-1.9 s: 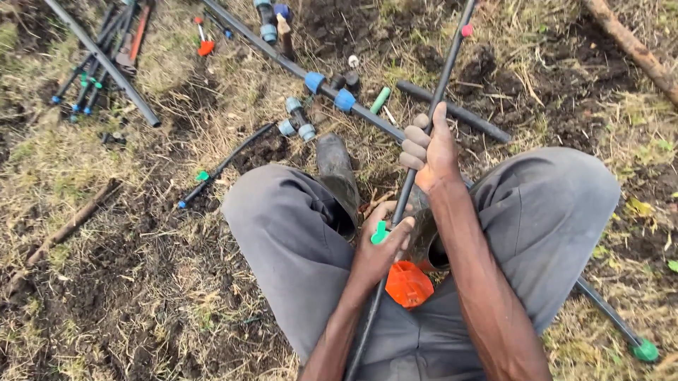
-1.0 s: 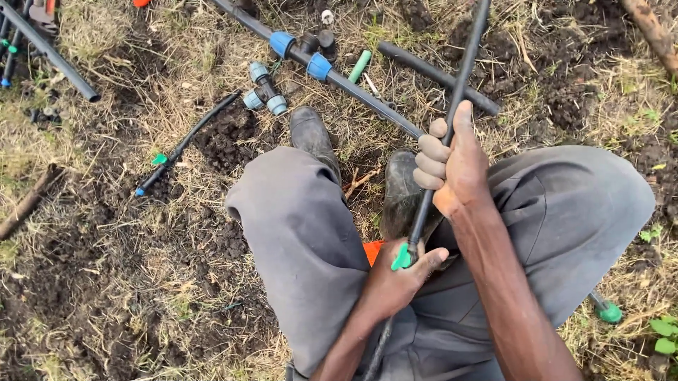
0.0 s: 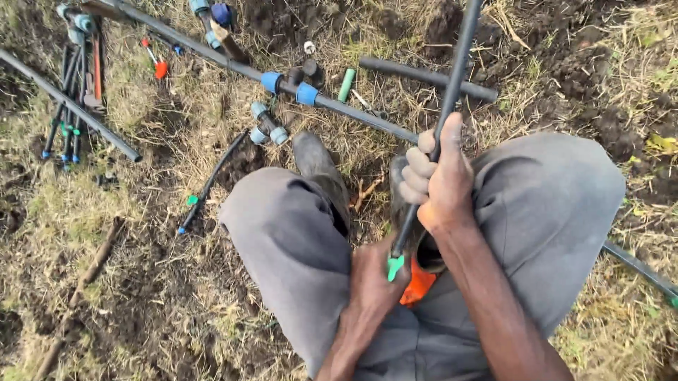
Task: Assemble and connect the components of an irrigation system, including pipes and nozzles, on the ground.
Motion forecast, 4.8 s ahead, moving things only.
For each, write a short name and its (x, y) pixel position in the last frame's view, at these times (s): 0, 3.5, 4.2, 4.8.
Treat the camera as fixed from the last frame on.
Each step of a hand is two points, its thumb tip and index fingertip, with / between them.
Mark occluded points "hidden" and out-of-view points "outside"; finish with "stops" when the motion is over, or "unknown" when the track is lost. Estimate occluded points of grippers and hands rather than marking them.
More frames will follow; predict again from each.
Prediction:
black drip pipe with green valve and red nozzle: (398, 252) (373, 252) (371, 269) (377, 257)
right hand: (457, 119)/(432, 154) (402, 120)/(385, 142) (396, 127)/(382, 150) (397, 24)/(390, 45)

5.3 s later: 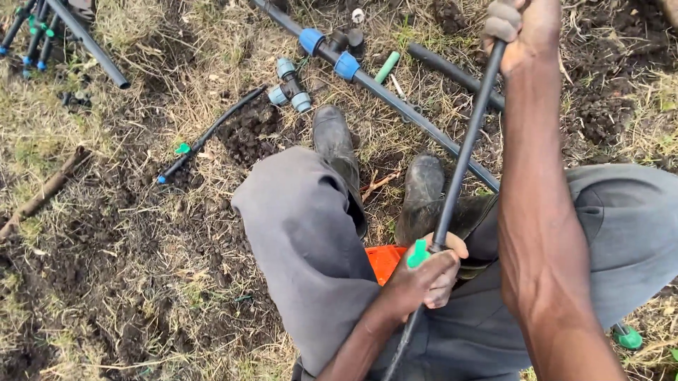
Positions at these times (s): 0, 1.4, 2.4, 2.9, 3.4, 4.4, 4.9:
black drip pipe with green valve and red nozzle: (436, 243) (438, 249) (427, 252) (441, 256) (440, 255) (517, 296) (502, 255)
left hand: (455, 254)/(461, 253) (461, 252)/(445, 268) (435, 256)/(421, 275) (470, 266)/(450, 282) (450, 252)/(444, 275) (542, 316)/(498, 331) (478, 252)/(463, 274)
right hand: outside (491, 108)/(474, 131) (497, 128)/(469, 151) (510, 127)/(485, 151) (517, 134)/(487, 158) (591, 127)/(565, 166) (614, 133)/(554, 166)

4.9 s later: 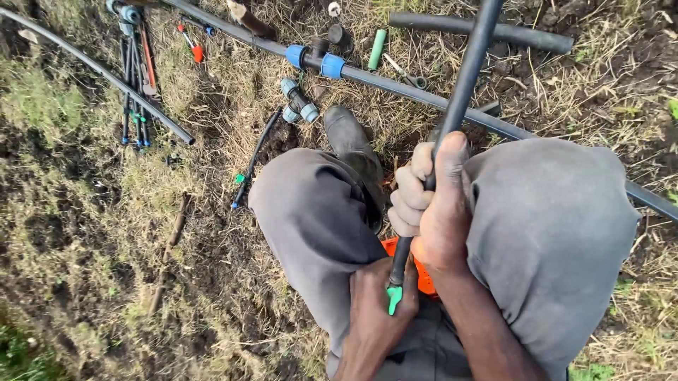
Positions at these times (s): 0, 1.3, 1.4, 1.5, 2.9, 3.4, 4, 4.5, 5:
black drip pipe with green valve and red nozzle: (396, 279) (404, 321) (400, 317) (393, 292) (388, 311) (385, 262) (378, 276) (384, 310) (380, 284)
left hand: (413, 265)/(397, 289) (457, 332)/(412, 363) (449, 322)/(416, 350) (423, 276)/(393, 315) (441, 326)/(398, 347) (404, 253)/(389, 275) (403, 269)/(387, 293) (435, 314)/(390, 335) (399, 280)/(384, 289)
right hand: (458, 137)/(428, 179) (452, 130)/(437, 176) (458, 133)/(439, 177) (459, 137)/(429, 182) (444, 124)/(428, 172) (442, 141)/(415, 181) (443, 142)/(415, 184) (436, 133)/(420, 180) (441, 162)/(415, 198)

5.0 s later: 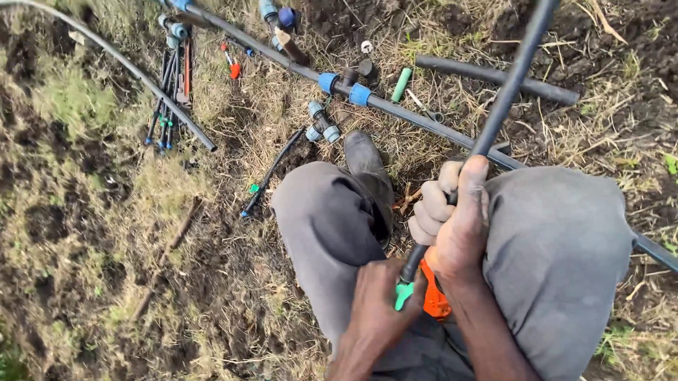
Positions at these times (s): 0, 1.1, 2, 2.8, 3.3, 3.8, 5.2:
black drip pipe with green valve and red nozzle: (407, 277) (368, 297) (359, 274) (373, 249) (373, 254) (405, 197) outside
left hand: (419, 282)/(404, 290) (356, 321)/(379, 317) (352, 298)/(359, 262) (345, 360)/(376, 341) unknown
right hand: (480, 163)/(449, 198) (403, 182)/(402, 218) (386, 170)/(382, 210) (396, 155)/(384, 175) (366, 199)/(364, 216) (345, 212)/(345, 205) outside

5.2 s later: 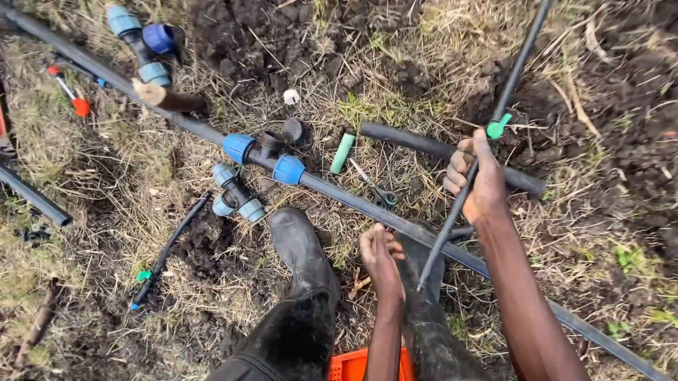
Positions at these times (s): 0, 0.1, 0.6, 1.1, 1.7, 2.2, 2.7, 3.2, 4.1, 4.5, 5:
black drip pipe with green valve and red nozzle: (495, 127) (502, 129) (450, 152) (508, 103) (415, 105) (413, 104) (408, 97) (409, 97) (398, 107) (396, 108) (384, 181)
left hand: (377, 226)/(384, 231) (378, 216)/(374, 215) (352, 230)/(352, 223) (358, 243)/(356, 233) (355, 249)/(338, 240) (353, 239)/(330, 232) (353, 240)/(343, 233) (349, 238)/(341, 231) (357, 239)/(344, 234) (339, 235)/(333, 241) (236, 204)/(241, 210)
right hand: (484, 132)/(462, 147) (486, 139)/(461, 152) (413, 226)/(401, 246) (450, 185)/(433, 209) (374, 175)/(365, 191) (377, 172)/(363, 188) (401, 128)/(414, 135) (420, 102)/(424, 110) (372, 228)/(376, 221) (355, 230)/(364, 224) (373, 241)/(385, 224)

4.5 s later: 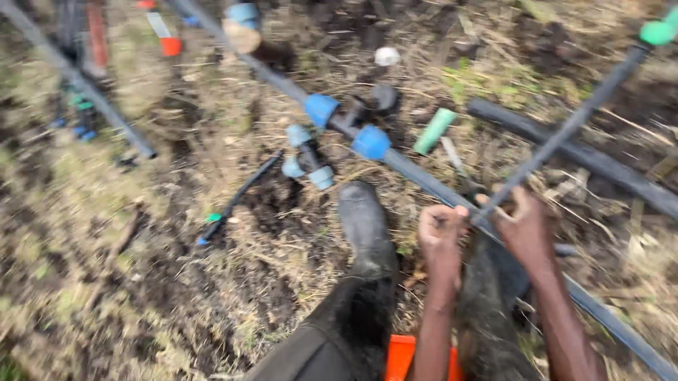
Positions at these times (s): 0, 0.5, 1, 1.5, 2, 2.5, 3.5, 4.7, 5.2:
black drip pipe with green valve and red nozzle: (646, 42) (554, 151) (542, 158) (510, 188) (512, 191) (515, 186) (671, 34) stops
hole punch with orange handle: (165, 38) (165, 38) (165, 38) (164, 32) (161, 30) (164, 46) (463, 274) (472, 270) (507, 252)
small orange punch cap: (146, 4) (146, 4) (146, 4) (148, 8) (149, 13) (151, 17) (479, 217) (466, 192) (456, 150)
left hand: (460, 209)/(450, 214) (351, 162)/(353, 166) (177, 62)/(177, 61) (191, 65)/(193, 53) (182, 59)/(187, 51) (167, 50)/(169, 47) (437, 289)/(445, 291) (435, 176)/(449, 184) (458, 171)/(454, 140)
right hand: (480, 205)/(493, 197) (495, 217)/(517, 198) (486, 191)/(502, 195) (480, 190)/(492, 197) (483, 191)/(495, 197) (482, 189)/(494, 194) (462, 256)/(455, 236) (460, 259)/(452, 263) (487, 257)/(498, 231)

